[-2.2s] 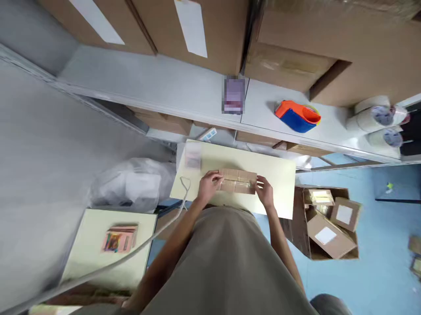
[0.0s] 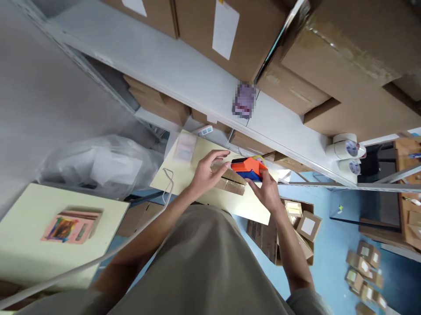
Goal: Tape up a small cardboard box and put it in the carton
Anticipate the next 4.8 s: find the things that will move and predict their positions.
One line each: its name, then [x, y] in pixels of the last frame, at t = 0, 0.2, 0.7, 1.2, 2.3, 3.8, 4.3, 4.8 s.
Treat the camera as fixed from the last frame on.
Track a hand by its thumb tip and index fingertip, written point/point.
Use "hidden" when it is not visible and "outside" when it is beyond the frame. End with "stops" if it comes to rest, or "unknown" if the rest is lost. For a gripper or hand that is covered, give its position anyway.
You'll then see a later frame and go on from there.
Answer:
orange and blue tape dispenser: [249, 169] [240, 176] [230, 184] [236, 189] [227, 178] [244, 189] [242, 190] [268, 203]
left hand: [230, 162]/[230, 154] [221, 165]/[222, 158] [212, 172]/[214, 174] [211, 173]/[212, 177] [214, 178]/[209, 168] [217, 178]/[215, 179] [217, 175]/[215, 176] [212, 173]/[210, 174]
right hand: [246, 178]/[254, 173] [237, 185]/[245, 179] [228, 192]/[236, 181] [231, 191]/[244, 195] [218, 177]/[237, 184] [242, 187]/[247, 187] [244, 188]/[249, 189] [270, 200]/[277, 207]

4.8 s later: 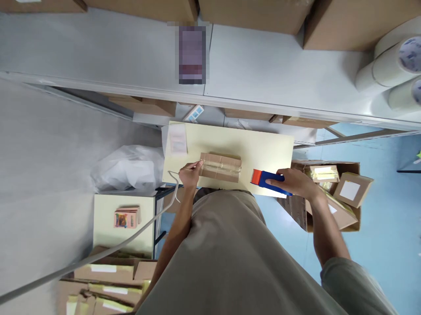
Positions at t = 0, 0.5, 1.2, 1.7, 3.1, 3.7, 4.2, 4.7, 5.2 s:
small cardboard box with white label: [221, 167] [223, 167] [219, 165] [207, 174] [217, 166] [224, 149] [223, 158] [232, 157] [226, 157]
orange and blue tape dispenser: [270, 181] [252, 176] [247, 170] [261, 139] [256, 73] stops
left hand: [200, 161]/[201, 162] [203, 161]/[204, 162] [201, 159]/[203, 160] [207, 135]/[208, 130] [204, 160]/[205, 160] [202, 165]/[204, 161] [203, 160]/[204, 153] [210, 163]/[208, 154] [209, 157]/[206, 149]
right hand: [267, 180]/[279, 186] [250, 177]/[259, 177] [246, 171]/[254, 173] [261, 141]/[267, 141] [232, 166]/[237, 164] [238, 171]/[241, 169] [234, 166]/[240, 162] [241, 161]/[248, 156] [238, 163]/[245, 156]

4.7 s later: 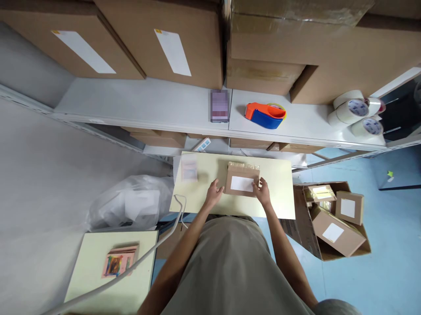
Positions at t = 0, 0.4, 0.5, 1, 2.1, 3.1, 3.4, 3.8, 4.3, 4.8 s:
pink item in white foam sleeve: [188, 169] [188, 169] [188, 169] [188, 169] [188, 169] [188, 168] [189, 167] [191, 172] [204, 172] [236, 175]
left hand: [223, 186]/[220, 178] [224, 180]/[219, 173] [221, 180]/[217, 175] [222, 184]/[217, 174] [224, 188]/[221, 178] [187, 178]/[184, 174] [189, 176]/[186, 171] [189, 178]/[190, 175] [189, 171]/[191, 174] [230, 177]/[228, 178]
right hand: [252, 181]/[257, 177] [251, 182]/[254, 177] [252, 184]/[255, 178] [248, 184]/[246, 179] [255, 189]/[251, 183] [194, 177]/[197, 171] [193, 174]/[197, 170] [195, 176]/[193, 170] [212, 178]/[213, 173] [242, 183]/[242, 176]

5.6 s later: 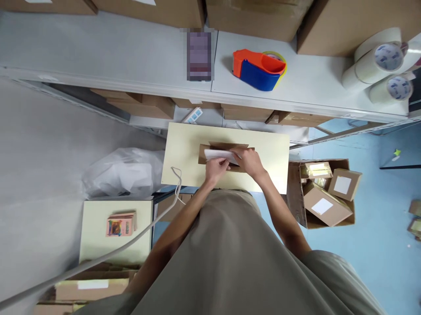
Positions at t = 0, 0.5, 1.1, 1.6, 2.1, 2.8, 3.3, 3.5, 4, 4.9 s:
orange and blue tape dispenser: [259, 70] [259, 70] [259, 70] [259, 70] [259, 70] [259, 70] [259, 70] [259, 70] [251, 71] [219, 142]
left hand: [227, 160]/[230, 164] [215, 157]/[218, 161] [205, 159]/[205, 153] [218, 162]/[214, 148] [215, 159]/[216, 153] [210, 156]/[212, 154] [208, 155]/[211, 153] [206, 155]/[211, 152] [211, 87]/[221, 83] [166, 142]/[169, 134]
right hand: [236, 154]/[229, 151] [240, 155]/[233, 152] [249, 158]/[250, 152] [237, 165]/[239, 160] [246, 162]/[245, 154] [245, 158]/[244, 159] [244, 158]/[243, 159] [245, 158]/[243, 160] [253, 77]/[262, 61] [212, 153]/[224, 143]

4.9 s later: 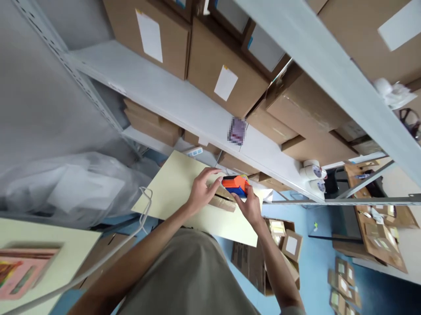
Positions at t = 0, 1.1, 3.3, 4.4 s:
orange and blue tape dispenser: [236, 186] [216, 199] [224, 195] [237, 205]
left hand: [220, 177]/[222, 172] [202, 183]/[202, 188] [213, 197]/[216, 190] [213, 197]/[204, 187]
right hand: [233, 192]/[241, 187] [211, 200]/[220, 199] [217, 195]/[231, 199] [237, 204]/[240, 204]

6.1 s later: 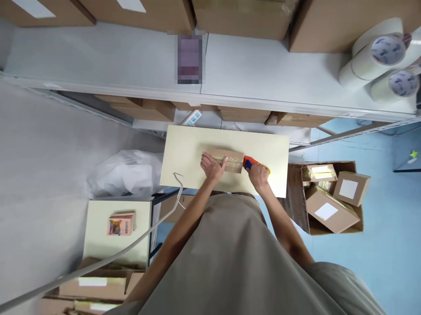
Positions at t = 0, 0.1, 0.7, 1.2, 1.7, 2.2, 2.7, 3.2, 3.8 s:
small cardboard box with white label: [224, 160] [224, 160] [218, 153] [217, 159] stops
orange and blue tape dispenser: [254, 165] [255, 164] [239, 162] [235, 180] [233, 188] [249, 191] [251, 191] [245, 194] [245, 198]
left hand: [226, 156]/[204, 152] [226, 158]/[207, 152] [200, 161]/[201, 157] [200, 170]/[200, 167] [211, 176]/[214, 169] [239, 186]/[241, 184] [243, 191]/[242, 185] [235, 192]/[235, 188] [234, 198]/[234, 192]
right hand: [246, 169]/[253, 169] [252, 167]/[257, 169] [235, 163]/[240, 168] [232, 181]/[236, 182] [230, 188]/[237, 192] [247, 195]/[250, 185] [250, 196]/[252, 185] [243, 199]/[246, 187] [243, 202]/[247, 189]

